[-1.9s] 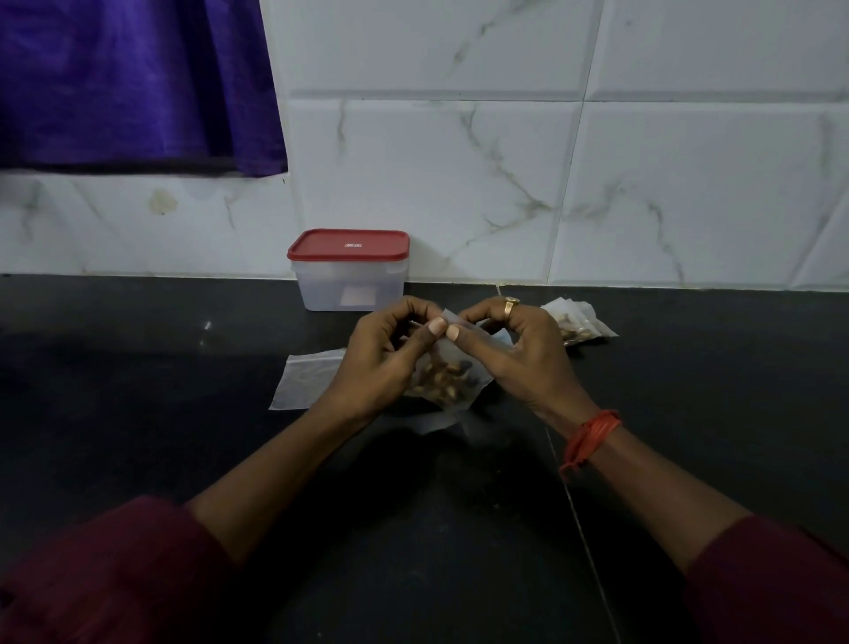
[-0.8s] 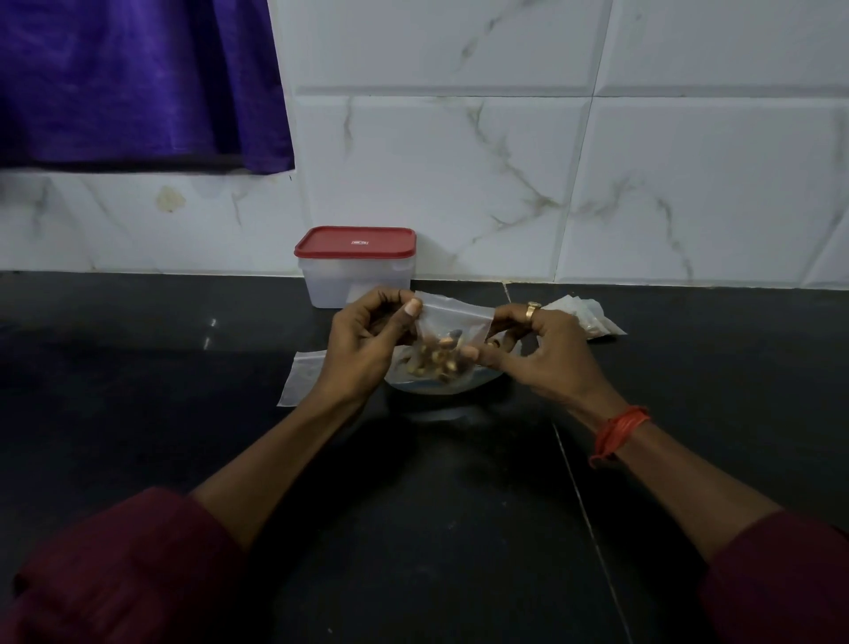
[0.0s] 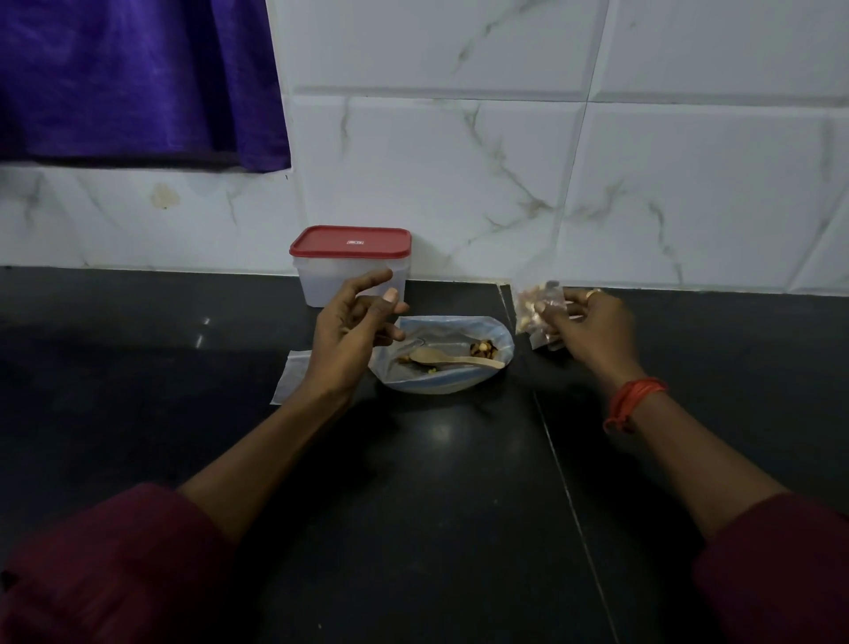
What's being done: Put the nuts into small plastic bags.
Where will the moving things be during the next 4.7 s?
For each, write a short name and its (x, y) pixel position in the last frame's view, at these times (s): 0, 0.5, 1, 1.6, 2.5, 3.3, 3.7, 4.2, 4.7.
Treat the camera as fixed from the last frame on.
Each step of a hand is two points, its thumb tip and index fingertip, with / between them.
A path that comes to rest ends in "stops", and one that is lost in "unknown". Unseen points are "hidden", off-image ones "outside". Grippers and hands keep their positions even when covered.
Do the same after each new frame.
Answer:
small clear zip bag: (296, 377) (296, 377) (296, 377) (310, 380) (417, 308) (421, 322) (439, 328) (431, 321) (445, 323)
left hand: (387, 296)/(386, 273) (394, 303)/(391, 279) (343, 300)/(340, 275) (321, 354)/(312, 358) (423, 328)/(427, 321) (432, 337)/(429, 339) (442, 351)/(433, 351) (395, 298)/(386, 283) (404, 319)/(403, 307)
right hand: (535, 302)/(544, 298) (533, 323)/(544, 305) (489, 323)/(480, 310) (418, 386)/(408, 358) (424, 343)/(427, 301) (441, 338)/(443, 317) (462, 335)/(447, 329) (462, 340)/(446, 322) (468, 345)/(453, 323)

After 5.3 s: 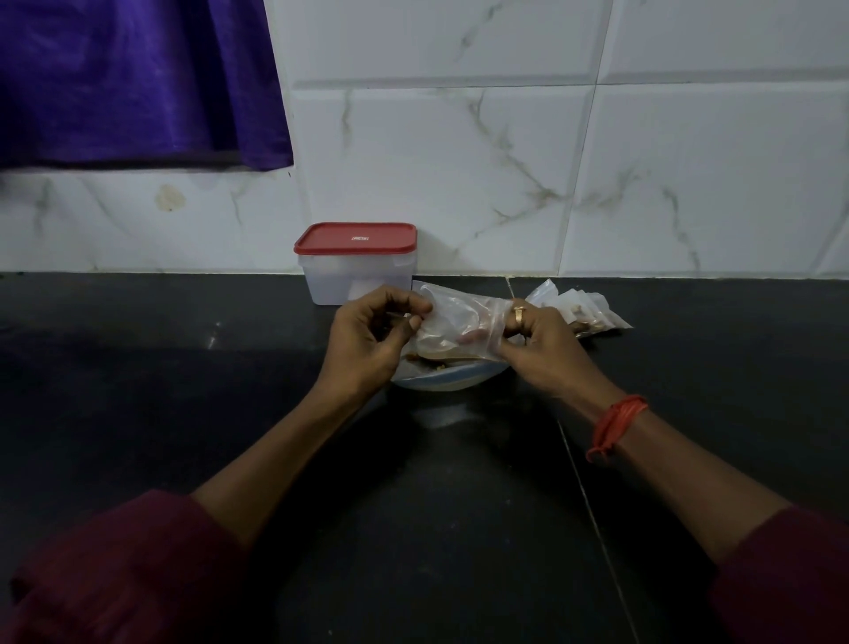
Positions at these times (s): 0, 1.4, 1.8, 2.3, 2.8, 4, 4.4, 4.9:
small clear zip bag: (458, 324) (449, 326) (445, 347) (429, 348) (388, 294) (409, 334) (413, 341) (414, 344)
small wooden spoon: (448, 356) hidden hidden hidden (459, 354) (483, 334) (493, 329) (500, 333)
left hand: (416, 321)/(426, 307) (450, 344)/(439, 277) (465, 380)/(462, 308) (455, 371)/(447, 317) (413, 317)/(383, 263) (435, 346)/(422, 299) (434, 353)/(424, 310) (439, 354)/(428, 313)
right hand: (480, 340)/(472, 334) (459, 351)/(460, 312) (453, 358)/(453, 341) (458, 337)/(444, 352) (482, 355)/(497, 348) (518, 334)/(509, 332) (508, 331)/(516, 333) (524, 309)/(519, 318)

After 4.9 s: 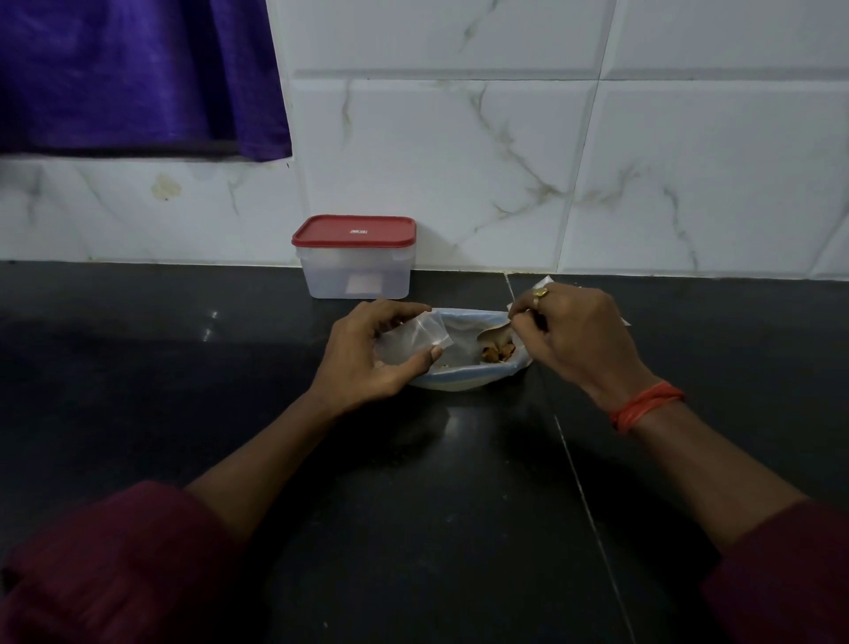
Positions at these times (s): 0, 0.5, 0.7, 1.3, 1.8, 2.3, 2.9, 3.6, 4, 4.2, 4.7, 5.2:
small clear zip bag: (413, 339) (411, 338) (411, 335) (410, 333) (404, 333) (410, 340) (400, 330) (388, 315) (392, 319) (393, 321) (393, 329) (389, 329)
small wooden spoon: (499, 328) (508, 334) (509, 339) (477, 353) (481, 335) (473, 324) (445, 314) (436, 337) (464, 341) (484, 347) (464, 356) (435, 360)
left hand: (438, 349)/(427, 308) (436, 350)/(427, 307) (437, 352)/(426, 302) (435, 350)/(423, 300) (430, 348)/(416, 296) (439, 360)/(422, 305) (428, 342)/(413, 297) (409, 326)/(390, 285) (410, 326)/(395, 289) (412, 326)/(398, 294) (404, 320)/(397, 302) (390, 310)/(392, 297)
right hand: (524, 304)/(518, 313) (539, 293)/(525, 306) (549, 299)/(525, 308) (520, 328)/(502, 341) (533, 321)/(511, 328) (525, 314)/(498, 314) (492, 315)/(465, 308) (484, 333)/(452, 327) (512, 310)/(484, 324) (526, 298)/(498, 324) (500, 322)/(477, 337) (478, 352)/(454, 359)

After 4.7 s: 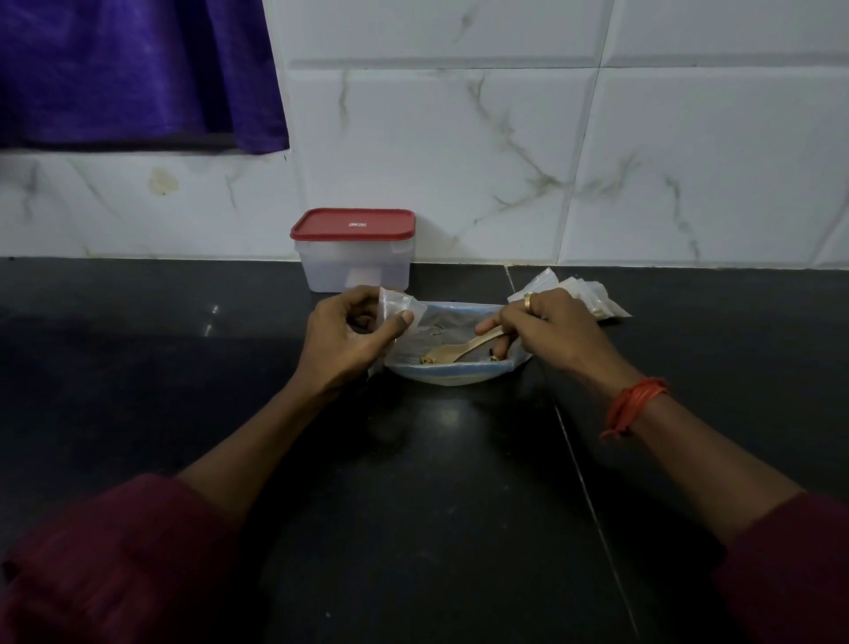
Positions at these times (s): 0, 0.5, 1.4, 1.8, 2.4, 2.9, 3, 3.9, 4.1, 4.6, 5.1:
small clear zip bag: (393, 321) (389, 322) (396, 319) (396, 320) (377, 313) (378, 321) (375, 320) (363, 313) (365, 312) stops
small wooden spoon: (464, 348) (435, 352) (469, 295) (445, 289) (460, 304) (425, 333) (421, 333) (411, 327) stops
large blue-rimmed plastic nut pouch: (452, 344) (452, 344) (452, 344) (452, 344) (452, 344) (452, 344) (452, 344) (445, 335) (440, 333) (435, 332) (431, 336)
left hand: (403, 313)/(396, 294) (389, 303)/(392, 289) (410, 318)/(397, 287) (411, 320)/(400, 294) (384, 301)/(377, 278) (382, 303)/(378, 285) (378, 301)/(377, 286) (363, 288)/(367, 281) (365, 288)/(367, 279) (363, 288)/(365, 283) (370, 292)/(375, 285)
right hand: (500, 314)/(477, 329) (478, 345)/(454, 351) (531, 284)/(503, 283) (481, 295)/(463, 279) (507, 297)/(481, 291) (453, 337)/(427, 321) (448, 338)/(425, 321) (441, 329)/(417, 315) (438, 330)/(418, 317) (441, 338)/(405, 314) (432, 319)/(414, 314)

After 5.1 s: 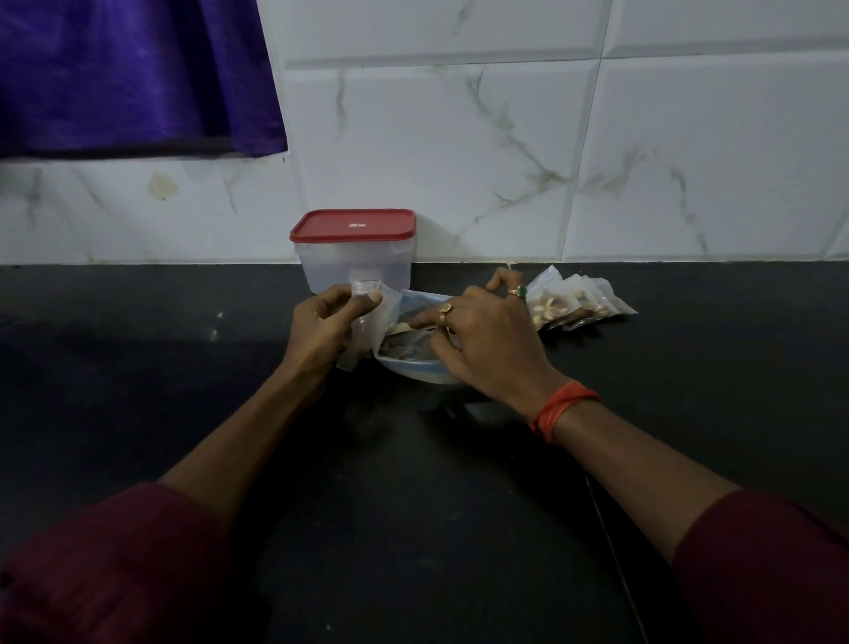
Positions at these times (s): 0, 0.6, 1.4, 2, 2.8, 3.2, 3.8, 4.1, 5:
small clear zip bag: (370, 319) (364, 320) (361, 322) (368, 324) (377, 326) (378, 336) (375, 340) (376, 339) (382, 337)
small wooden spoon: (406, 327) (400, 333) (396, 334) (416, 335) (442, 347) (467, 339) (442, 361) (429, 368) (461, 316)
large blue-rimmed plastic nut pouch: (426, 341) (426, 340) (421, 339) (425, 341) (441, 351) (446, 352) (440, 352) (436, 351) (445, 357)
left hand: (369, 294)/(374, 287) (365, 295)/(370, 291) (363, 294)/(369, 297) (374, 298)/(380, 302) (374, 303)/(378, 292) (380, 320)/(381, 301) (380, 337)/(383, 317) (376, 332)/(383, 314) (390, 346)/(389, 313)
right hand: (433, 320)/(415, 316) (431, 331)/(405, 326) (430, 331)/(400, 320) (449, 316)/(431, 321) (473, 318)/(456, 329) (493, 321)/(473, 318) (476, 334)/(451, 341) (462, 344)/(446, 375) (518, 288)/(483, 301)

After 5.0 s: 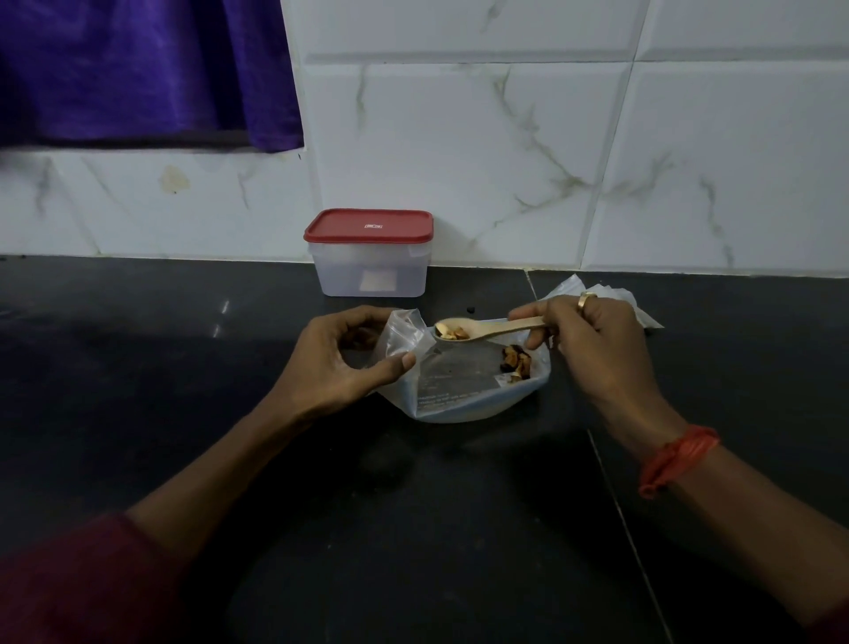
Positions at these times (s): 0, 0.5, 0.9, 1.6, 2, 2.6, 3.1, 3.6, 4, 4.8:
small clear zip bag: (402, 347) (401, 344) (402, 344) (403, 345) (402, 346) (406, 347) (413, 364) (417, 368) (418, 366) (408, 357)
small wooden spoon: (487, 328) (447, 325) (470, 309) (460, 315) (473, 309) (532, 339) (521, 330) (528, 331) (535, 330) (531, 340)
left hand: (411, 358)/(409, 321) (412, 355)/(411, 321) (409, 351)/(408, 321) (414, 353)/(408, 325) (413, 350)/(410, 324) (414, 356)/(412, 320) (423, 378)/(424, 334) (428, 383)/(428, 338) (427, 378)/(429, 335) (420, 366)/(418, 329)
right hand: (548, 300)/(512, 313) (489, 331)/(464, 304) (521, 310)/(502, 288) (501, 321)/(487, 293) (515, 308)/(500, 284) (538, 336)/(538, 336) (538, 342)/(523, 333) (539, 330)/(534, 327) (547, 322)/(538, 316) (575, 317)/(552, 328)

